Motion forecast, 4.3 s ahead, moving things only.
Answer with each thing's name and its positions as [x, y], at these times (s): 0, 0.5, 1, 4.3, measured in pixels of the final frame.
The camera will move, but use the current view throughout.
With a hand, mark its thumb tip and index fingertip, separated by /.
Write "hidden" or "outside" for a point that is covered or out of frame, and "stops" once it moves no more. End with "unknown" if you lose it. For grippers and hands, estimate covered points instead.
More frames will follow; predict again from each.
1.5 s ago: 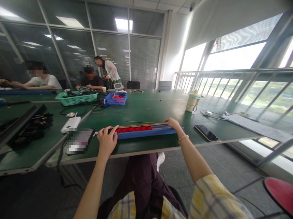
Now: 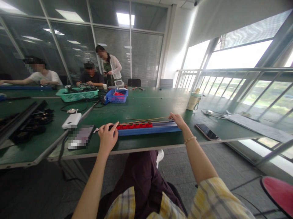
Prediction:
thin brass rod: [145, 121] [149, 120] [153, 114] [146, 120]
right hand: [170, 112]/[170, 119] [177, 110]/[175, 117] [178, 111]/[174, 118] [167, 119]/[164, 121]

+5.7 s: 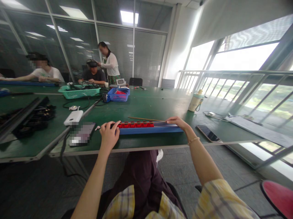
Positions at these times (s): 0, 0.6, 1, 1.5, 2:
thin brass rod: [143, 122] [143, 122] [145, 121] [148, 120] [151, 116]
right hand: [167, 122]/[165, 122] [168, 121]/[167, 122] [170, 118]/[170, 121] [174, 113]/[174, 119] [176, 113]/[174, 118]

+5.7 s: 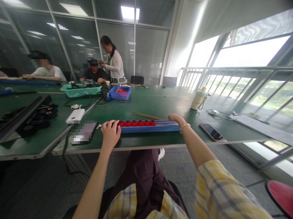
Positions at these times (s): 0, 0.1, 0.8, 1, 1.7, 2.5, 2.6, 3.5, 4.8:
thin brass rod: [149, 117] [149, 117] [150, 115] [150, 114] [149, 119] [146, 121] stops

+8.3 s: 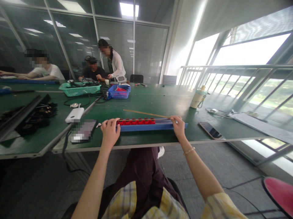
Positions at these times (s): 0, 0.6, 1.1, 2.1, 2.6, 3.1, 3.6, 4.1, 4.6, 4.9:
thin brass rod: [148, 114] [147, 116] [156, 106] [145, 120] [146, 126] [145, 126] [145, 123] [144, 122] [145, 118] [140, 112]
thin brass rod: [148, 114] [147, 115] [156, 106] [148, 116] [146, 119] [146, 118] [145, 117] [147, 116] [161, 108] [157, 108]
left hand: [119, 125]/[119, 120] [119, 125]/[118, 118] [119, 125]/[118, 118] [124, 125]/[120, 115] [122, 124]/[120, 115] [122, 124]/[123, 120] [125, 127]/[124, 126] [123, 126]/[124, 126] [118, 124]/[119, 124] [115, 124]/[117, 125]
right hand: [172, 118]/[169, 119] [171, 118]/[168, 119] [179, 117]/[176, 118] [172, 120]/[169, 122] [170, 123]/[167, 124] [169, 122]/[165, 122] [171, 120]/[168, 121] [174, 119]/[170, 120] [187, 117]/[183, 119] [184, 117]/[179, 119]

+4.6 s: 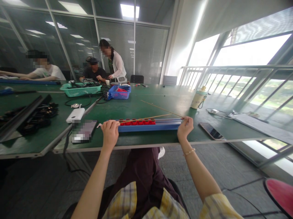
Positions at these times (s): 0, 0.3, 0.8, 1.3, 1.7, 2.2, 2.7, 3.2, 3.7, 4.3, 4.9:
thin brass rod: [145, 118] [141, 113] [139, 105] [138, 106] [138, 108] [139, 108] [140, 109] [142, 121] stops
thin brass rod: [161, 109] [157, 108] [148, 117] [146, 118] [145, 118] [144, 119] [144, 119] [145, 119] [150, 109] [144, 117] [144, 118]
left hand: [118, 125]/[120, 124] [116, 124]/[117, 125] [115, 123]/[117, 124] [114, 123]/[115, 124] [115, 123]/[116, 124] [115, 123]/[116, 124] [116, 123]/[117, 125] [120, 124]/[121, 125] [122, 125]/[120, 119] stops
right hand: [187, 118]/[183, 120] [184, 117]/[179, 119] [176, 117]/[171, 119] [174, 117]/[170, 120] [172, 117]/[169, 120] [170, 117]/[167, 119] [171, 117]/[172, 112] [170, 119]/[167, 118] [176, 118]/[172, 118] [171, 118]/[168, 119] [171, 118]/[168, 119]

